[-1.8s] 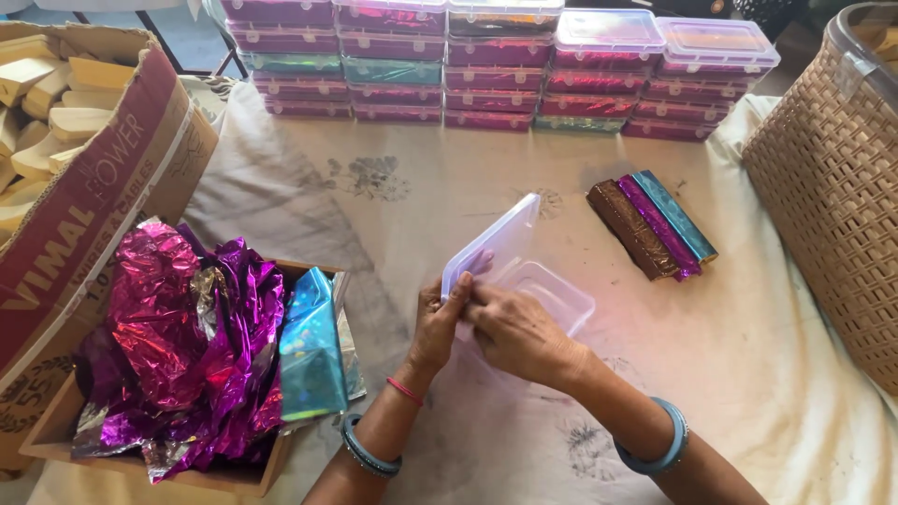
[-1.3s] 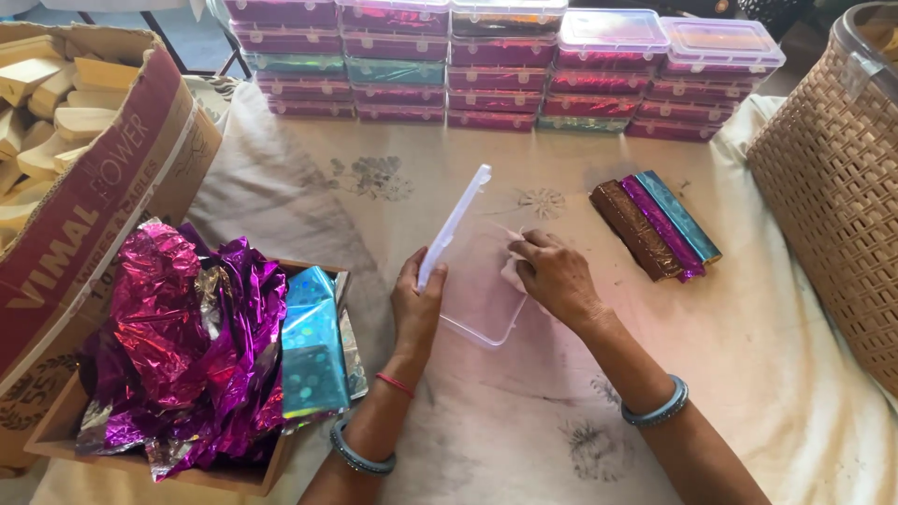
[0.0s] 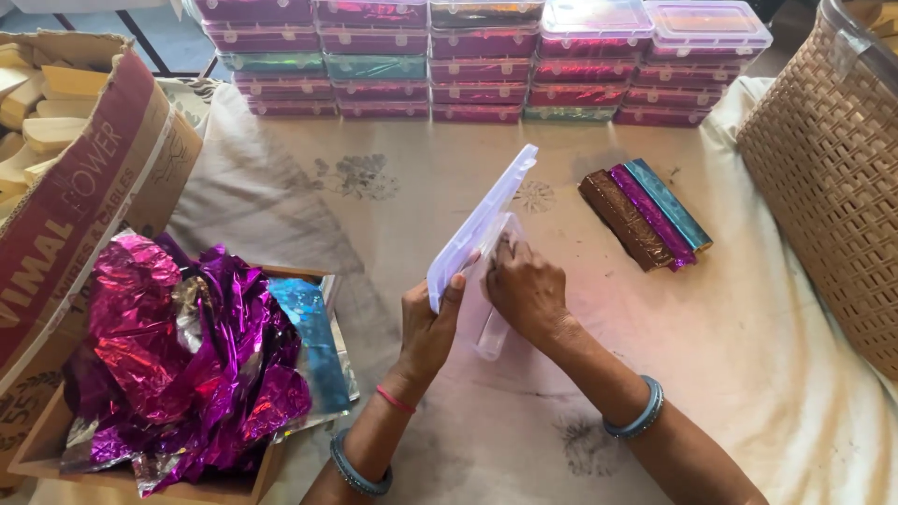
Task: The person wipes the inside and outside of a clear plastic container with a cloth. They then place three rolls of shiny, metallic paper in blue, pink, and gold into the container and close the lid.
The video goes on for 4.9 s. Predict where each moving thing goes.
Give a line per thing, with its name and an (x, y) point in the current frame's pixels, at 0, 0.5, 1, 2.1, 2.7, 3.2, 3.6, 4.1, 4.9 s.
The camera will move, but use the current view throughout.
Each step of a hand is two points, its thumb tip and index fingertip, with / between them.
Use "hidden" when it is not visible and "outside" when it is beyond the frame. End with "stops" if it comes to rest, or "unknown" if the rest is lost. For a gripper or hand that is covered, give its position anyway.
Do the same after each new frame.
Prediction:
clear plastic hinged container: (488, 252) (463, 243) (451, 238) (456, 235) (438, 238) (451, 242) (465, 246) (445, 233) (478, 251)
pale pink cloth: (494, 260) (489, 279) (452, 315) (447, 332) (448, 292) (488, 250) (477, 272) (460, 302) hidden
left hand: (460, 273)/(470, 252) (446, 278)/(458, 250) (431, 272)/(442, 247) (432, 267)/(449, 246) (397, 262)/(428, 249) (430, 266)/(451, 251) (447, 273)/(460, 254) (416, 269)/(439, 248) (459, 281)/(468, 276)
right hand: (493, 263)/(506, 251) (493, 259)/(488, 238) (456, 327)/(439, 308) (463, 340)/(451, 345) (446, 320)/(433, 285) (485, 267)/(477, 241) (488, 268)/(491, 241) (468, 294)/(450, 271) (511, 285)/(501, 280)

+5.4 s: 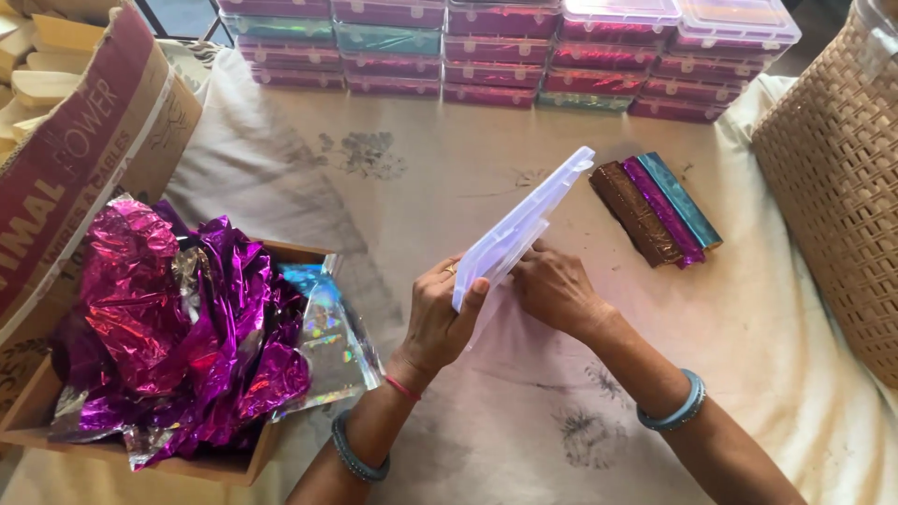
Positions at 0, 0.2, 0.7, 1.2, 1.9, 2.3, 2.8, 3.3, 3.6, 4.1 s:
clear plastic hinged container: (512, 245) (508, 237) (493, 238) (479, 233) (502, 231) (489, 230) (500, 243) (500, 236) (441, 234) (468, 264)
pale pink cloth: hidden hidden (500, 341) (537, 220) (520, 260) (479, 309) (512, 280) (540, 260) (558, 248) (544, 256)
left hand: (484, 273)/(486, 285) (482, 271)/(483, 282) (473, 267)/(481, 260) (456, 256)/(472, 239) (477, 268)/(487, 259) (462, 258)/(482, 240) (479, 269)/(490, 254) (474, 269)/(487, 252) (400, 239)/(434, 227) (409, 242)/(454, 246)
right hand: (514, 278)/(505, 266) (509, 297)/(496, 284) (518, 325)/(490, 322) (534, 262)/(514, 226) (525, 274)/(528, 221) (487, 323)/(477, 274) (518, 271)/(519, 243) (492, 329)/(475, 316) (570, 257)/(558, 260) (556, 254)/(541, 233)

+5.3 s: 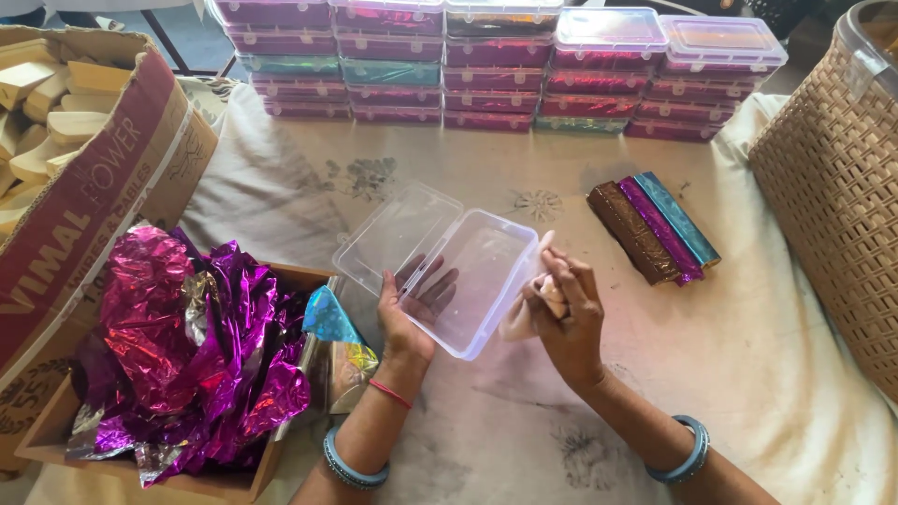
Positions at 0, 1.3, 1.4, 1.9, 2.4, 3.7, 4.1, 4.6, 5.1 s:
clear plastic hinged container: (442, 274) (475, 257) (474, 260) (493, 261) (498, 261) (486, 276) (530, 255) (557, 279) (553, 258)
pale pink cloth: (533, 299) (496, 302) (486, 308) (503, 305) (570, 281) (632, 245) (567, 299) (578, 277) (543, 306)
left hand: (386, 271)/(425, 257) (452, 283)/(479, 285) (442, 278)/(481, 287) (444, 293)/(468, 287) (459, 290)/(487, 286) (450, 274)/(466, 263) (508, 252)/(519, 239) (534, 287)/(539, 264) (521, 275)/(531, 262)
right hand: (528, 290)/(541, 256) (481, 344)/(470, 324) (475, 353)/(460, 335) (495, 346)/(473, 335) (583, 278)/(577, 270) (655, 245)/(659, 217) (544, 310)/(536, 273) (563, 286)/(570, 261) (504, 353)/(496, 298)

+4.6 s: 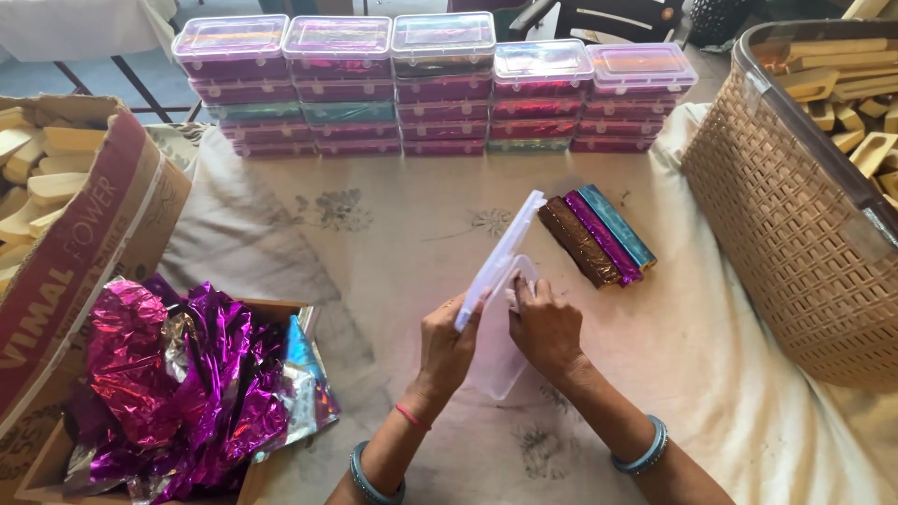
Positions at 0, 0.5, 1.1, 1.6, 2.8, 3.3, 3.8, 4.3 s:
clear plastic hinged container: (501, 295) (493, 276) (525, 297) (473, 274) stops
pale pink cloth: (516, 292) (478, 319) (531, 344) (572, 362) (693, 358) stops
left hand: (479, 303)/(483, 282) (465, 294)/(474, 281) (478, 324)/(495, 292) (444, 272)/(458, 264) (431, 293)/(421, 264) stops
right hand: (514, 297)/(519, 273) (463, 364)/(451, 314) (518, 327)/(511, 316) (606, 375)/(586, 358) (587, 273)/(591, 261) (598, 272)/(599, 260) (648, 262)/(653, 255) (645, 265)/(648, 257)

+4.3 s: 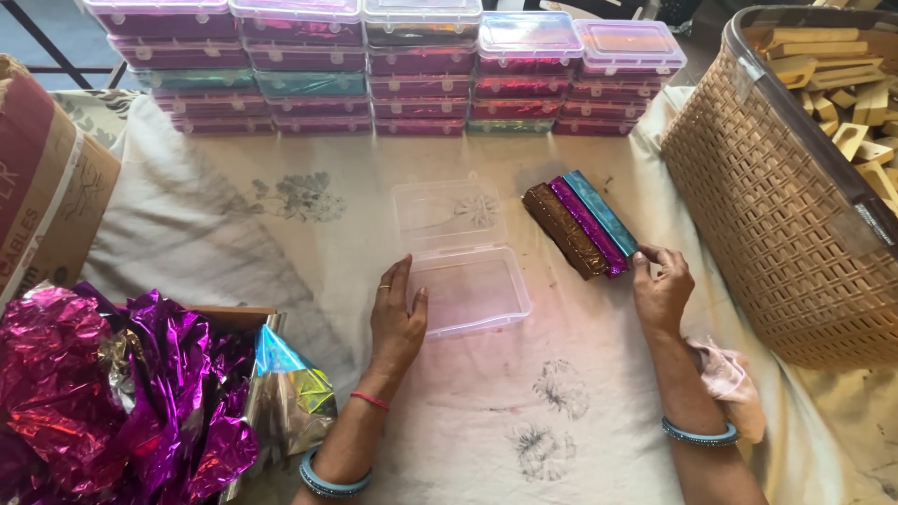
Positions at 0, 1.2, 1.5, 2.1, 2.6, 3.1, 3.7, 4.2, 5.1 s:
blue metallic paper roll: (602, 213) (602, 213) (599, 215) (597, 213) (611, 212) (612, 210) (636, 206) (490, 257) (440, 271)
right hand: (637, 254)/(639, 247) (621, 220)/(625, 212) (602, 214)/(613, 211) (597, 218)/(610, 209) (614, 213)/(632, 195) (606, 219)/(628, 198) (627, 216)/(633, 208) (512, 282)/(490, 255) (468, 288)/(463, 262)

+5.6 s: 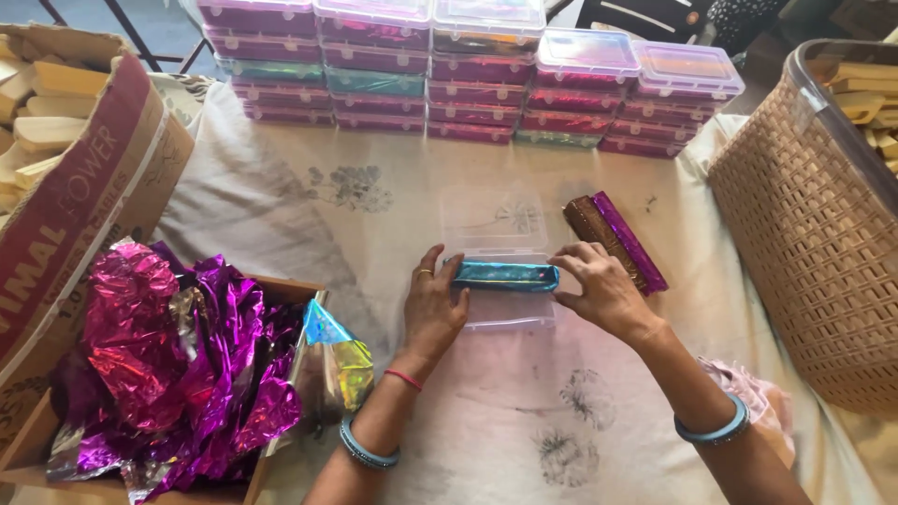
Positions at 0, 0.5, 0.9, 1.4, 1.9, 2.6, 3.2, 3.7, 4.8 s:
pink-purple metallic paper roll: (629, 241) (629, 241) (629, 241) (629, 241) (629, 241) (629, 241) (629, 241) (633, 242) (651, 244)
left hand: (467, 288)/(457, 251) (472, 286)/(459, 262) (471, 283)/(456, 257) (460, 284)/(451, 257) (466, 279)/(455, 258) (448, 263)/(448, 259) (461, 279)/(450, 258) (461, 277)/(446, 255) (455, 271)/(446, 255)
right hand: (553, 295)/(549, 257) (552, 280)/(548, 252) (549, 270)/(554, 251) (546, 276)/(545, 247) (545, 273)/(546, 248) (545, 273)/(546, 249) (547, 277)/(552, 245) (642, 245)/(646, 235) (648, 257)/(659, 246)

